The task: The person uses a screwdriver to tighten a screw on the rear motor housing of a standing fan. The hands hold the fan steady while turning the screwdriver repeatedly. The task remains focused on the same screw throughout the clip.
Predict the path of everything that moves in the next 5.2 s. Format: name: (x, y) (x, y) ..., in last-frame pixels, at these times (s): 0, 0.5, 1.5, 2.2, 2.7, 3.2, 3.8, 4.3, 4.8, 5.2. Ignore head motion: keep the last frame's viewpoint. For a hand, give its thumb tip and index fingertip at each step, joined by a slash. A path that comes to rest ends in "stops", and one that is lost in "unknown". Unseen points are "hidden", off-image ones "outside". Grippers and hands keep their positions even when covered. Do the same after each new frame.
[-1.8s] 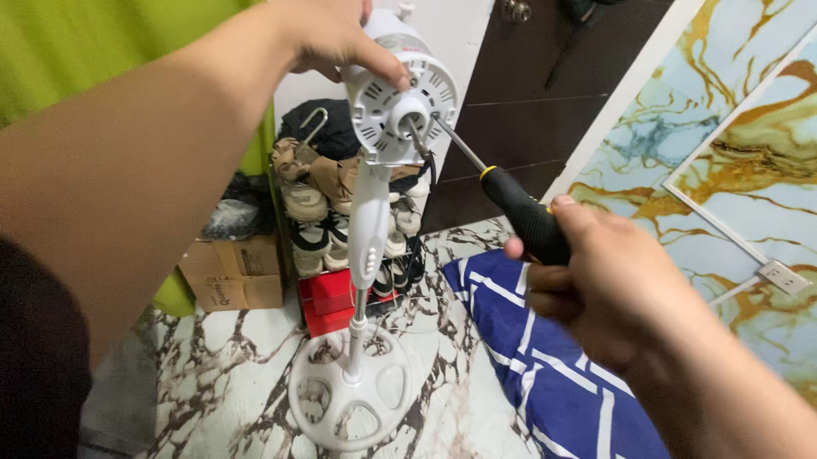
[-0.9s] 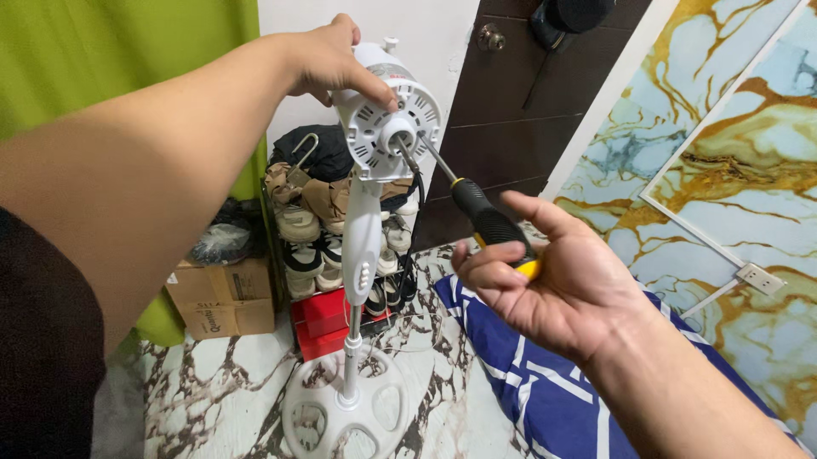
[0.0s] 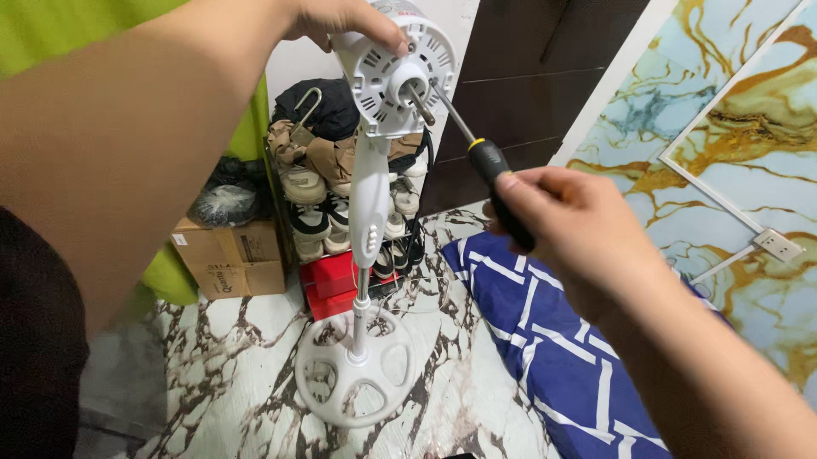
black and yellow screwdriver: (494, 173) (512, 161) (477, 191) (486, 172) (502, 177) (504, 163) (497, 158) (482, 144) (502, 138) (480, 128)
left hand: (394, 55)/(382, 40) (392, 53)/(385, 38) (391, 57)/(373, 10) (369, 95)/outside (368, 97)/outside (366, 94)/outside (369, 97)/outside (367, 98)/outside (361, 94)/outside (360, 95)/outside
right hand: (505, 183)/(496, 192) (542, 155)/(504, 181) (498, 181)/(479, 209) (494, 175)/(482, 204) (517, 156)/(503, 180) (545, 151)/(482, 172) (487, 170)/(494, 187) (514, 148)/(462, 161) (497, 158)/(507, 124) (465, 142)/(482, 114)

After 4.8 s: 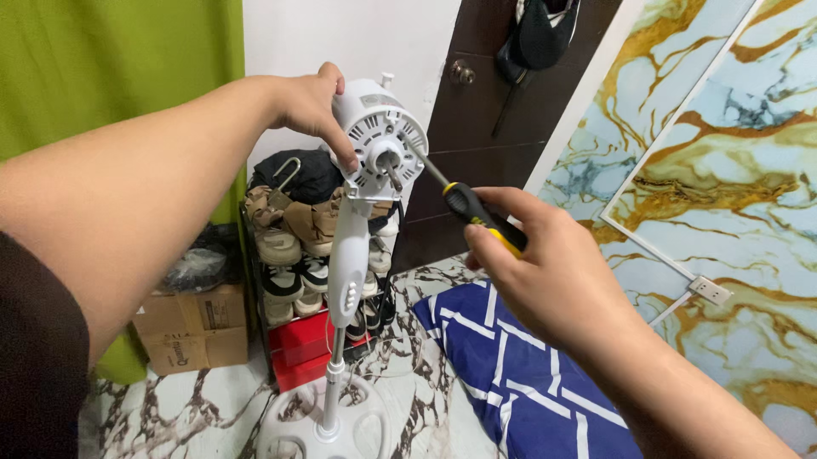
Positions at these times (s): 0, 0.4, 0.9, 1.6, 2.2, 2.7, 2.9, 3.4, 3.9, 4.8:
black and yellow screwdriver: (471, 209) (452, 201) (450, 199) (438, 201) (441, 211) (453, 196) (445, 202) (456, 205) (465, 212) (440, 229)
left hand: (345, 169)/(334, 86) (345, 169)/(334, 90) (346, 169)/(336, 90) (345, 169)/(335, 91) (345, 169)/(334, 89) (345, 173)/(338, 93) (346, 173)/(338, 95) (353, 161)/(324, 87) (449, 177)/(453, 194) (433, 187)/(427, 199)
right hand: (468, 226)/(474, 198) (441, 213)/(453, 189) (441, 213)/(451, 194) (443, 209)/(438, 201) (454, 223)/(443, 234) (485, 177)/(449, 203) (471, 212)/(428, 208) (504, 195)/(466, 210) (476, 242)/(452, 226) (502, 234)/(461, 281)

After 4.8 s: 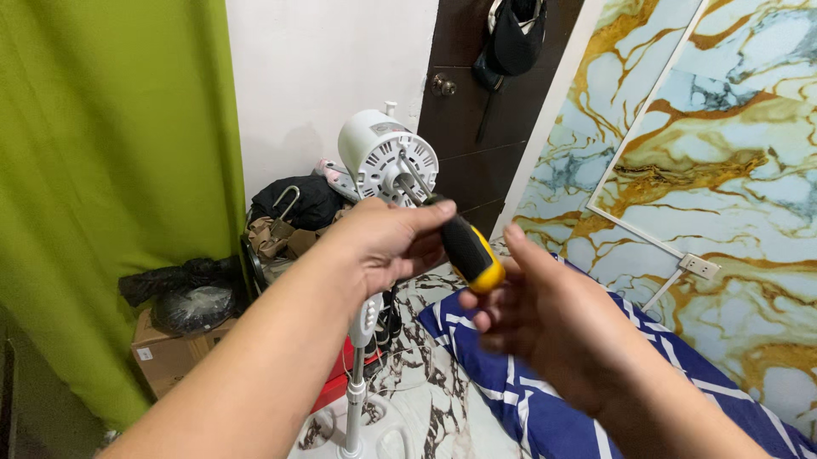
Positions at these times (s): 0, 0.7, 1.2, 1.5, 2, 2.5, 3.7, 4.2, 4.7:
black and yellow screwdriver: (462, 242) (449, 241) (467, 222) (472, 216) (456, 228) (451, 221) (471, 221) (477, 226) (462, 235)
left hand: (449, 203)/(443, 214) (449, 208)/(421, 215) (449, 192)/(436, 194) (444, 186)/(380, 177) (367, 192)/(341, 121) (368, 202)/(350, 134) (362, 200)/(338, 134) (429, 200)/(422, 221) (449, 196)/(419, 210)
right hand: (523, 241)/(488, 291) (467, 250)/(461, 287) (501, 215)/(481, 256) (463, 217)/(477, 261) (497, 238)/(445, 251) (459, 231)/(459, 249) (515, 197)/(485, 225) (499, 206)/(455, 226) (469, 247)/(470, 280)

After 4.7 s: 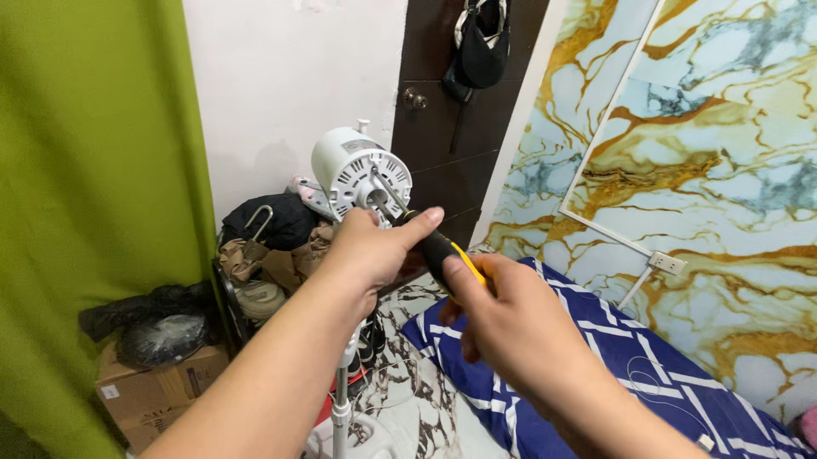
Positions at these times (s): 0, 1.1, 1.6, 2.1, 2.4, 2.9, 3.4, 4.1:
black and yellow screwdriver: (440, 252) (441, 254) (442, 246) (442, 248) (435, 247) (431, 235) (437, 228) (446, 229)
small metal screw: (374, 172) (381, 172) (375, 170) (373, 167) (370, 163) (363, 160) (373, 165) (369, 168)
left hand: (426, 213)/(398, 227) (431, 224)/(425, 232) (430, 215)/(424, 228) (425, 215)/(418, 222) (425, 208)/(414, 219) (412, 191)/(422, 206) (435, 193)/(363, 197) (434, 195)/(419, 211)
right hand: (448, 265)/(451, 297) (428, 262)/(450, 280) (417, 258)/(435, 289) (427, 260)/(449, 252) (469, 241)/(448, 285) (456, 240)/(431, 255) (445, 234)/(446, 257) (445, 231)/(460, 255)

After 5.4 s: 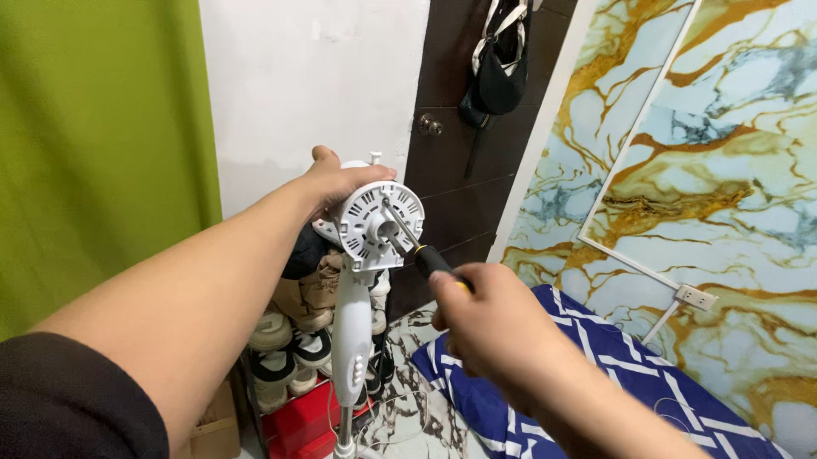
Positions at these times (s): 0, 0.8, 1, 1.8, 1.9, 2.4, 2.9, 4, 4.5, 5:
black and yellow screwdriver: (435, 266) (458, 269) (451, 264) (463, 298) (465, 297) (454, 293) (457, 296) (460, 292) (462, 292) (455, 289)
right hand: (433, 279)/(435, 311) (471, 264)/(468, 273) (449, 271)/(457, 274) (463, 278)/(429, 288) (470, 264)/(432, 299) (474, 282)/(452, 298) (491, 288)/(467, 309) (477, 286)/(433, 301) (480, 267)/(427, 292) (469, 286)/(458, 316)

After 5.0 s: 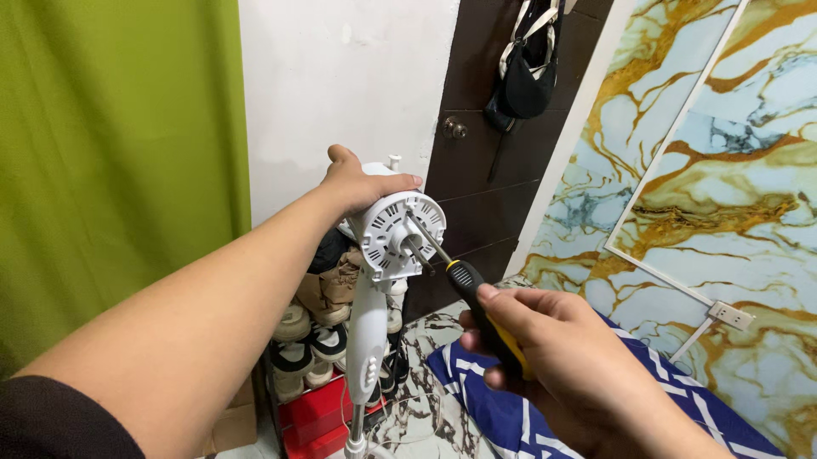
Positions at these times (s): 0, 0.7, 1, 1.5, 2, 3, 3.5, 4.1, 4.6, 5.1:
black and yellow screwdriver: (476, 298) (474, 306) (490, 287) (495, 293) (491, 283) (485, 280) (472, 267) (468, 297) (491, 366) (497, 448)
small metal screw: (410, 213) (406, 212) (403, 209) (413, 208) (404, 204) hidden hidden hidden (379, 252) hidden
left hand: (418, 182)/(349, 162) (415, 179)/(349, 160) (412, 178)/(343, 161) (441, 248)/(425, 256) (474, 231)/(439, 251) (471, 228)/(441, 245) (470, 223)/(446, 244) (389, 222)/(398, 249) (365, 253)/(376, 254) (269, 407)/(283, 412)
right hand: (491, 296)/(478, 325) (491, 300)/(479, 311) (506, 288)/(469, 279) (500, 274)/(490, 290) (508, 250)/(457, 285) (499, 253)/(471, 292) (487, 267)/(426, 276) (491, 335)/(488, 342) (521, 408)/(506, 385) outside

